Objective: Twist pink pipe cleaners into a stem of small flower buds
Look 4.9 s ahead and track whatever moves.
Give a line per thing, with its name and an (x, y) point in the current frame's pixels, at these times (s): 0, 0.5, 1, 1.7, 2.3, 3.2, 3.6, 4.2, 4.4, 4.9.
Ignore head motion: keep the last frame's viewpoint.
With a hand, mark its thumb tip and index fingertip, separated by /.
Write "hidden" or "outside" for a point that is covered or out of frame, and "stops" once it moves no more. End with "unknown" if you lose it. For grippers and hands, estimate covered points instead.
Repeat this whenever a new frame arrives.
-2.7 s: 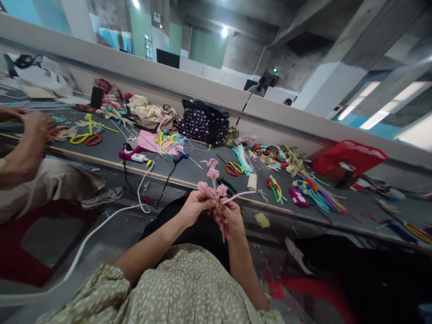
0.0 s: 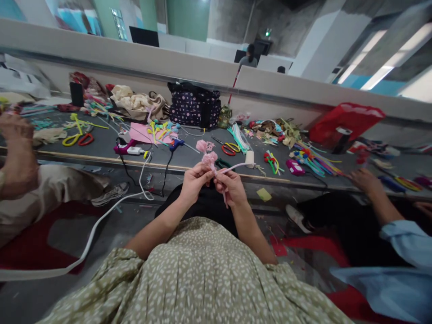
right hand: (217, 174)/(218, 175) (214, 174)/(215, 175) (215, 176)/(213, 174) (216, 182)/(213, 184) (216, 184)/(214, 185) (218, 177)/(219, 174) (219, 177)/(219, 176) (219, 177)/(218, 176) (218, 179)/(216, 178) (217, 175)/(216, 176)

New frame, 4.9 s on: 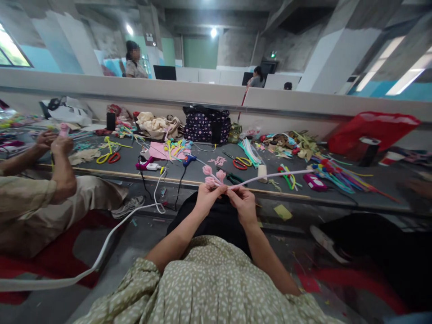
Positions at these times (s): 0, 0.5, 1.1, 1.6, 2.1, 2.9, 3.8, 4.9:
pink pipe cleaner flower stem with buds: (219, 183) (218, 184) (218, 184) (218, 185) (218, 183) (220, 185) (221, 180) (222, 173)
left hand: (227, 187)/(226, 189) (226, 188)/(223, 193) (225, 193)/(225, 192) (223, 193)/(222, 192) (223, 192)/(222, 191) (225, 191)/(221, 194) (226, 184)/(222, 188) (226, 177)/(224, 179)
right hand: (228, 191)/(228, 192) (227, 196)/(224, 196) (225, 192)/(223, 190) (223, 194)/(223, 194) (225, 195)/(224, 194) (224, 195)/(225, 194) (227, 188)/(227, 188) (227, 181)/(227, 182)

